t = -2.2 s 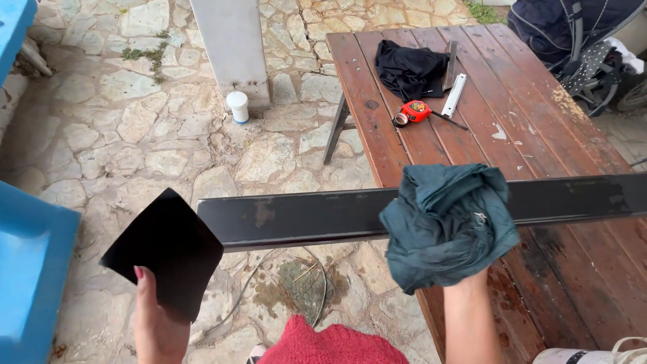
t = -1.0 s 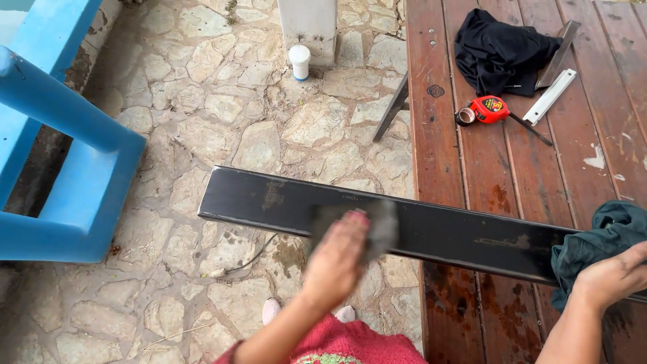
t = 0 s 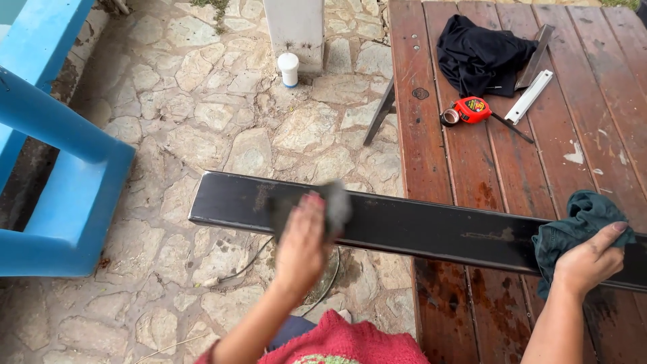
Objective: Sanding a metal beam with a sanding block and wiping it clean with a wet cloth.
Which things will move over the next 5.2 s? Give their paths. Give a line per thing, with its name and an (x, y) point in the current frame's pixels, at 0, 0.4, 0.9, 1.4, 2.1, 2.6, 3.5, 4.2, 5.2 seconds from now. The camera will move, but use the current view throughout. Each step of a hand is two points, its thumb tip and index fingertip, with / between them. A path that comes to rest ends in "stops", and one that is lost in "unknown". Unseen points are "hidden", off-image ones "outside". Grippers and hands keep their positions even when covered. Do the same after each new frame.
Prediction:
dark sandpaper sheet: (308, 211) (295, 205) (394, 247) (298, 197) (350, 215) (365, 217) (397, 243) (343, 234) (234, 192)
teal cloth: (579, 237) (576, 234) (572, 232) (569, 233) (570, 234) (567, 234) (561, 244) stops
left hand: (329, 236)/(320, 203) (321, 230)/(307, 194) (413, 283)/(406, 237) (334, 209)/(308, 181) (371, 235)/(357, 200) (385, 243)/(369, 205) (178, 202)/(153, 181) (206, 189)/(231, 198) (204, 200)/(225, 192)
right hand: (621, 225)/(588, 251) (615, 222)/(600, 226) (611, 220)/(597, 223) (606, 218)/(596, 218) (613, 218)/(594, 223) (606, 216)/(603, 218) (337, 260)/(367, 216) (296, 233)/(335, 209) (164, 218)/(204, 179)

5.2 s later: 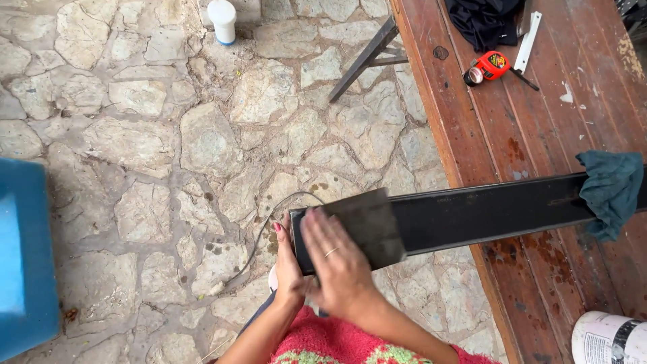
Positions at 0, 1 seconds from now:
dark sandpaper sheet: (359, 233) (470, 240)
left hand: (281, 238)/(285, 216) (266, 228)/(263, 213)
right hand: (291, 290)/(303, 223) (406, 241)/(433, 208)

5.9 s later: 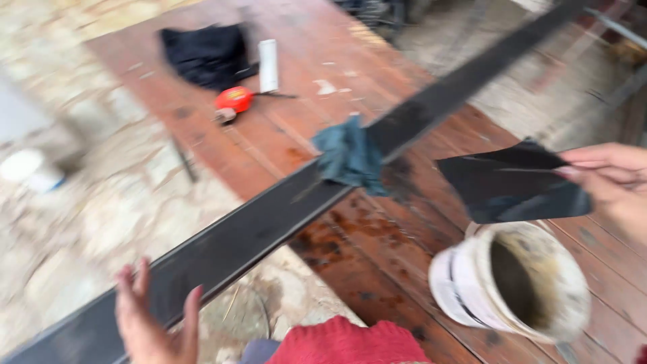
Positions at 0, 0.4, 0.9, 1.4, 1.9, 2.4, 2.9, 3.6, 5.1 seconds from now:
dark sandpaper sheet: (514, 184) (292, 181) (270, 214) (268, 214) (240, 209) (245, 208) (183, 306) (173, 336) outside
left hand: (197, 289)/(120, 273) outside outside outside outside outside outside outside outside
right hand: (558, 174)/(558, 159) (309, 167)/(297, 161) (247, 207)/(266, 168) (233, 219)/(257, 182) (205, 207)/(237, 174) (225, 184)/(260, 163) (142, 349)/(160, 279) outside/(154, 300) outside

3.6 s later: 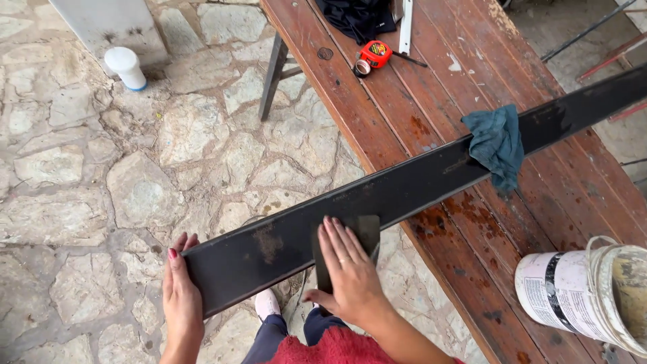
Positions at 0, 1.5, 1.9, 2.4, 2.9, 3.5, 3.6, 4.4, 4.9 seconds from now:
dark sandpaper sheet: (347, 253) (249, 292) (264, 274) (362, 198) (431, 175) (477, 159) (443, 168) (413, 189) (429, 184)
left hand: (167, 250)/(183, 233) (124, 281)/(185, 232) (128, 282)/(180, 235) (180, 250)/(186, 234) (176, 246)/(175, 232) (161, 245)/(161, 237) (158, 249)/(160, 239) (143, 253)/(141, 245) unknown
right hand: (307, 283)/(328, 219) (215, 363)/(196, 273) (226, 343)/(213, 259) (305, 203)/(346, 164) (389, 148)/(434, 141) (450, 126)/(487, 127) (395, 152)/(437, 138) (359, 205)/(388, 162) (379, 208)/(405, 160)

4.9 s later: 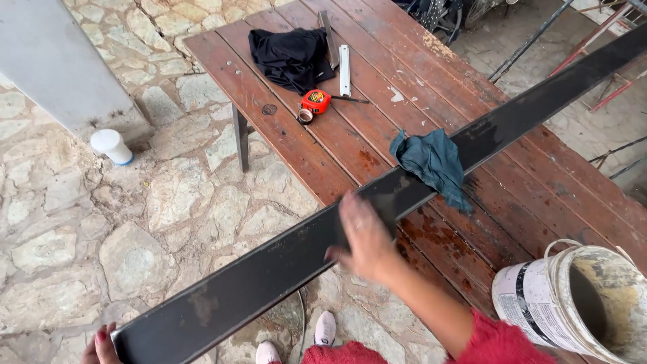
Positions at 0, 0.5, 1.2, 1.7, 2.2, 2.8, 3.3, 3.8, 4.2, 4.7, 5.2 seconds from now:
dark sandpaper sheet: (366, 222) (376, 220) (359, 238) (326, 259) (337, 261) (409, 195) (408, 199) (397, 213) (352, 244) (367, 217) (351, 226)
right hand: (322, 254)/(340, 203) (331, 247)/(353, 196) (323, 279)/(332, 219) (281, 311)/(301, 234) (302, 312)/(308, 244) (373, 186)/(408, 164) (372, 191)/(410, 172) (360, 208)/(394, 186) (286, 270)/(314, 223) (312, 214)/(353, 185) (292, 227)/(334, 195)

